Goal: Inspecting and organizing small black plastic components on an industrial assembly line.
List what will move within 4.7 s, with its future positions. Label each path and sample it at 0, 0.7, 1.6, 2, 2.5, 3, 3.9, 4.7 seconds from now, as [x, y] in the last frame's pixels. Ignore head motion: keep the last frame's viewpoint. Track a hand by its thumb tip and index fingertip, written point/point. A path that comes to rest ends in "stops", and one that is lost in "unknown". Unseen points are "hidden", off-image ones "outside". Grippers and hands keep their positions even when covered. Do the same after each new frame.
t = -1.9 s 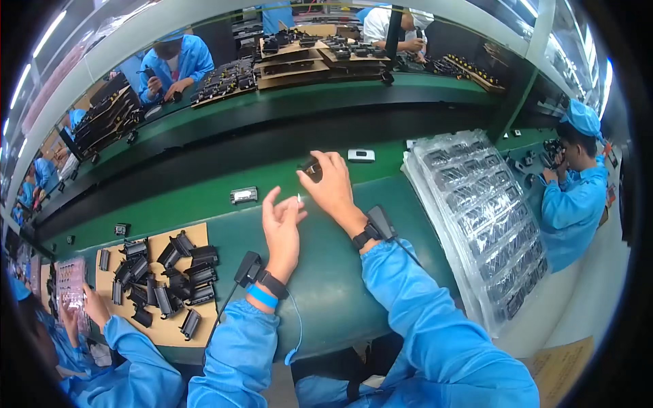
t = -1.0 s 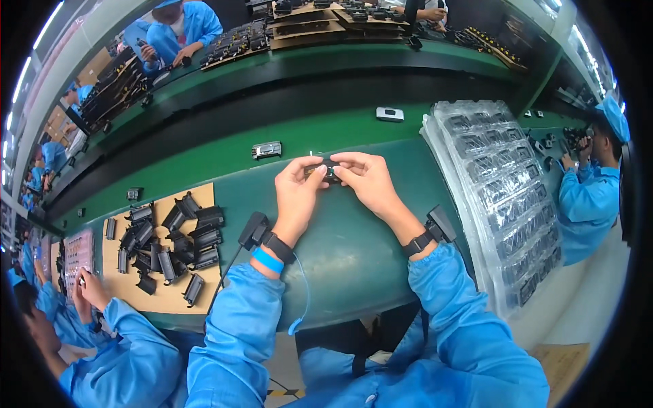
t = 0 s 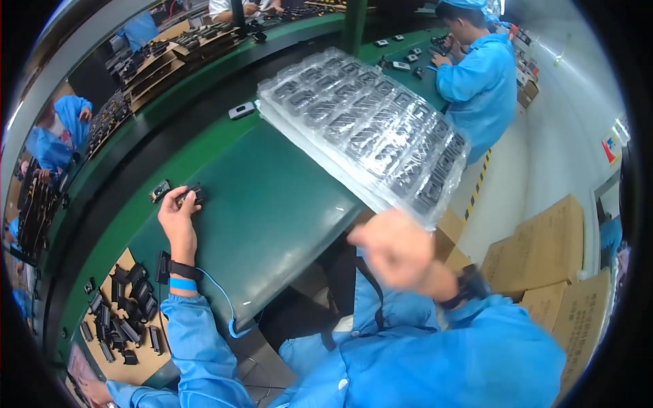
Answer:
black plastic device body: [191, 196] [192, 200] [204, 197] [203, 201] [203, 200] [203, 199] [192, 190] [196, 161]
black plastic device body: [159, 191] [159, 191] [159, 191] [159, 191] [159, 191] [159, 191] [159, 191] [196, 176]
gray cover with window: hidden [438, 194] [202, 191] [202, 197] [202, 197] [202, 196] [190, 187] [195, 159]
left hand: [191, 194]/[187, 187] [192, 196]/[188, 190] [186, 194]/[191, 187] [186, 197]/[187, 187] [185, 196]/[186, 190] [186, 197]/[187, 190] [178, 194]/[173, 189] [185, 195]/[178, 188]
right hand: [368, 245]/[358, 238] [458, 199]/[447, 195] [198, 192]/[193, 186] [206, 202]/[191, 187] [209, 203]/[193, 187] [207, 202]/[192, 187] [193, 178]/[186, 169] [197, 177]/[195, 153]

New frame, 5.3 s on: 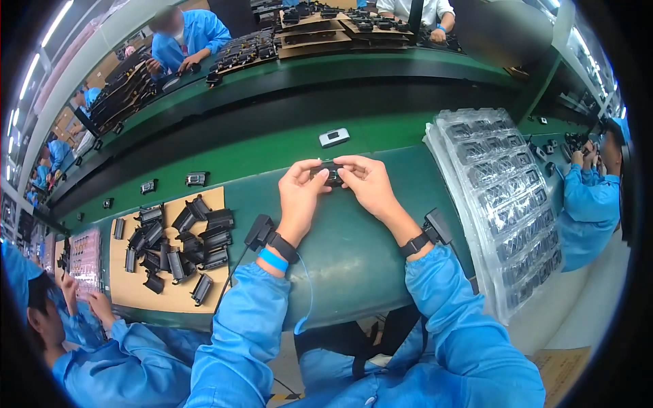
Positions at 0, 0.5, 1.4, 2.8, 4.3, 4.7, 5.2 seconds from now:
black plastic device body: [329, 173] [335, 172] [324, 177] [330, 172] [297, 171] [330, 170] [364, 134]
gray cover with window: hidden hidden hidden [340, 165] [289, 167] [330, 166] [364, 130]
left hand: [323, 171]/[322, 162] [329, 173]/[326, 162] [328, 176]/[325, 166] [304, 160]/[321, 159] [302, 166]/[305, 158] [316, 166]/[319, 156] [327, 166]/[323, 158]
right hand: [341, 172]/[335, 161] [337, 174]/[333, 162] [519, 176]/[511, 161] [340, 164]/[335, 164] [325, 166]/[321, 158] [336, 167]/[332, 156] [361, 131]/[359, 122]

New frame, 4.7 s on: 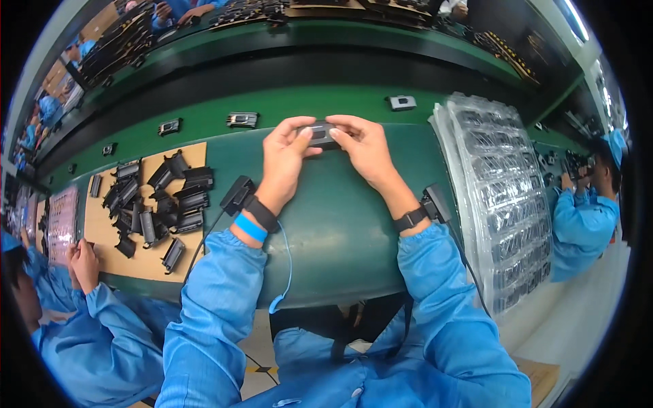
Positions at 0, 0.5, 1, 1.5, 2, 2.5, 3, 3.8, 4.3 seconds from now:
black plastic device body: [321, 138] [362, 106] [369, 103] stops
black plastic device body: [242, 120] [242, 120] [242, 120] [274, 101] [327, 136] [327, 139] [327, 140] [330, 137] [326, 145]
gray cover with window: [321, 134] [362, 102] [369, 100] stops
left hand: [308, 129]/[313, 120] [321, 131]/[317, 123] [314, 132]/[316, 127] [275, 125]/[272, 115] [316, 135]/[315, 121] [318, 140]/[317, 127] [318, 140]/[317, 127] [318, 141]/[314, 125] [314, 141]/[310, 129]
right hand: [331, 133]/[327, 121] [362, 100]/[360, 90] [357, 103]/[350, 87] [281, 113]/[285, 95] [334, 145]/[332, 123] [335, 141]/[328, 127] [334, 140]/[328, 128] [326, 144]/[322, 128] [419, 310]/[413, 291]

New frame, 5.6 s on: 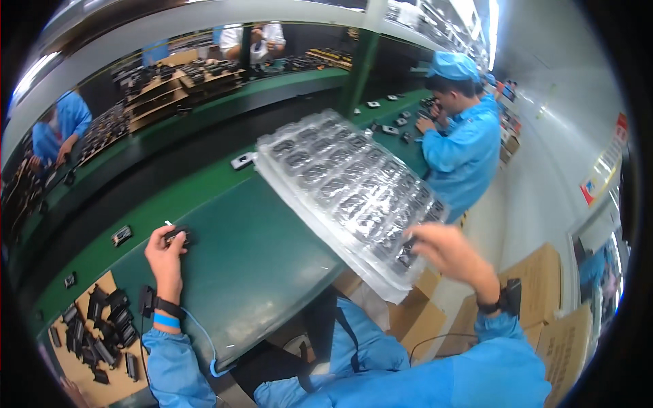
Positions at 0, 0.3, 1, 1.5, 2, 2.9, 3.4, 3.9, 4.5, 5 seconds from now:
black plastic device body: [178, 238] [181, 238] [182, 237] [184, 238] [186, 233] [198, 193] [217, 170] stops
black plastic device body: [121, 236] [121, 236] [121, 236] [121, 236] [121, 236] [121, 236] [123, 219] [144, 231] [149, 232] [181, 223]
gray cover with window: [410, 245] [279, 319] [186, 225] [183, 234] [185, 229] [197, 190] [217, 167] stops
left hand: [182, 233]/[175, 225] [185, 235]/[177, 228] [155, 231]/[165, 226] [162, 230]/[167, 223] [168, 231]/[169, 219] [163, 225]/[160, 219] [161, 231]/[156, 224] [174, 232]/[165, 221] [173, 233]/[167, 226] [176, 234]/[168, 226]
right hand: [416, 254]/[410, 241] [281, 324]/[274, 310] [182, 218]/[177, 219] [182, 235]/[177, 223] [185, 227]/[177, 218] [198, 192]/[194, 184] [158, 214]/[154, 196] [185, 233]/[176, 216] [182, 228]/[177, 221] [181, 230]/[176, 225]

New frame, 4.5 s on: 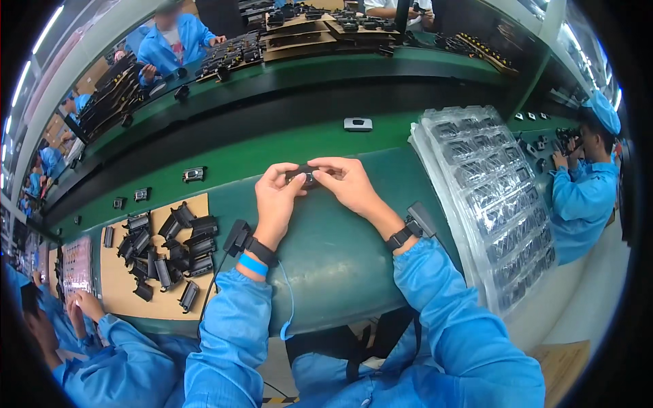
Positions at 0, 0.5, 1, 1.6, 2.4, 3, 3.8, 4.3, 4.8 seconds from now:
black plastic device body: [305, 176] [335, 177] [319, 181] [321, 180] [314, 182] [295, 181] [304, 178] [307, 174] [338, 129]
gray cover with window: hidden [545, 229] [545, 229] [544, 241] [502, 269] [309, 168] [305, 175] [307, 170] [339, 126]
left hand: [304, 175]/[299, 166] [305, 177]/[299, 165] [293, 176]/[288, 165] [296, 172]/[291, 160] [298, 177]/[292, 164] [288, 162]/[298, 161] [295, 169]/[300, 159] [303, 171]/[303, 157] [296, 170]/[293, 161]
right hand: [316, 174]/[311, 164] [313, 175]/[309, 168] [336, 290]/[329, 276] [546, 256]/[545, 240] [506, 275]/[509, 262] [321, 168]/[315, 162] [317, 185]/[313, 162] [320, 176]/[314, 158] [356, 129]/[359, 114]

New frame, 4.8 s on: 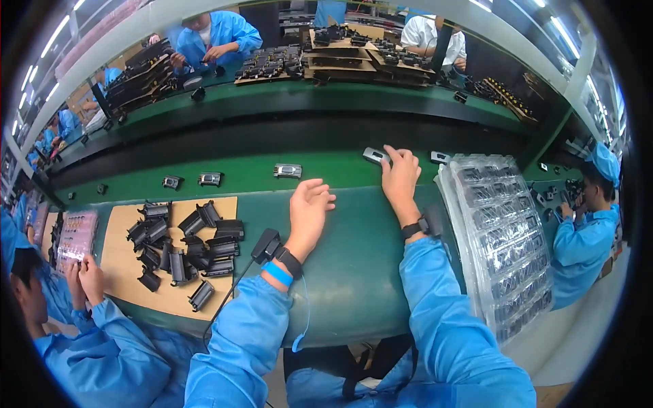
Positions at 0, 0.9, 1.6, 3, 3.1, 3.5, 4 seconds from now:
black plastic device body: [375, 158] [417, 160] stops
black plastic device body: [288, 170] [363, 205] [361, 202] [351, 205] [358, 207] [354, 207] [340, 214]
gray cover with window: [375, 155] [418, 158] stops
left hand: [327, 189]/[325, 180] [335, 193]/[335, 186] [341, 198]/[339, 187] [334, 199]/[331, 189] [337, 198]/[334, 188] [332, 197]/[329, 188] [351, 201]/[346, 193]
right hand: [386, 159]/[391, 146] [343, 211]/[344, 190] [355, 200]/[350, 189] [379, 361]/[371, 345] [430, 363]/[425, 351] [546, 276]/[542, 263] [556, 265]/[559, 259]

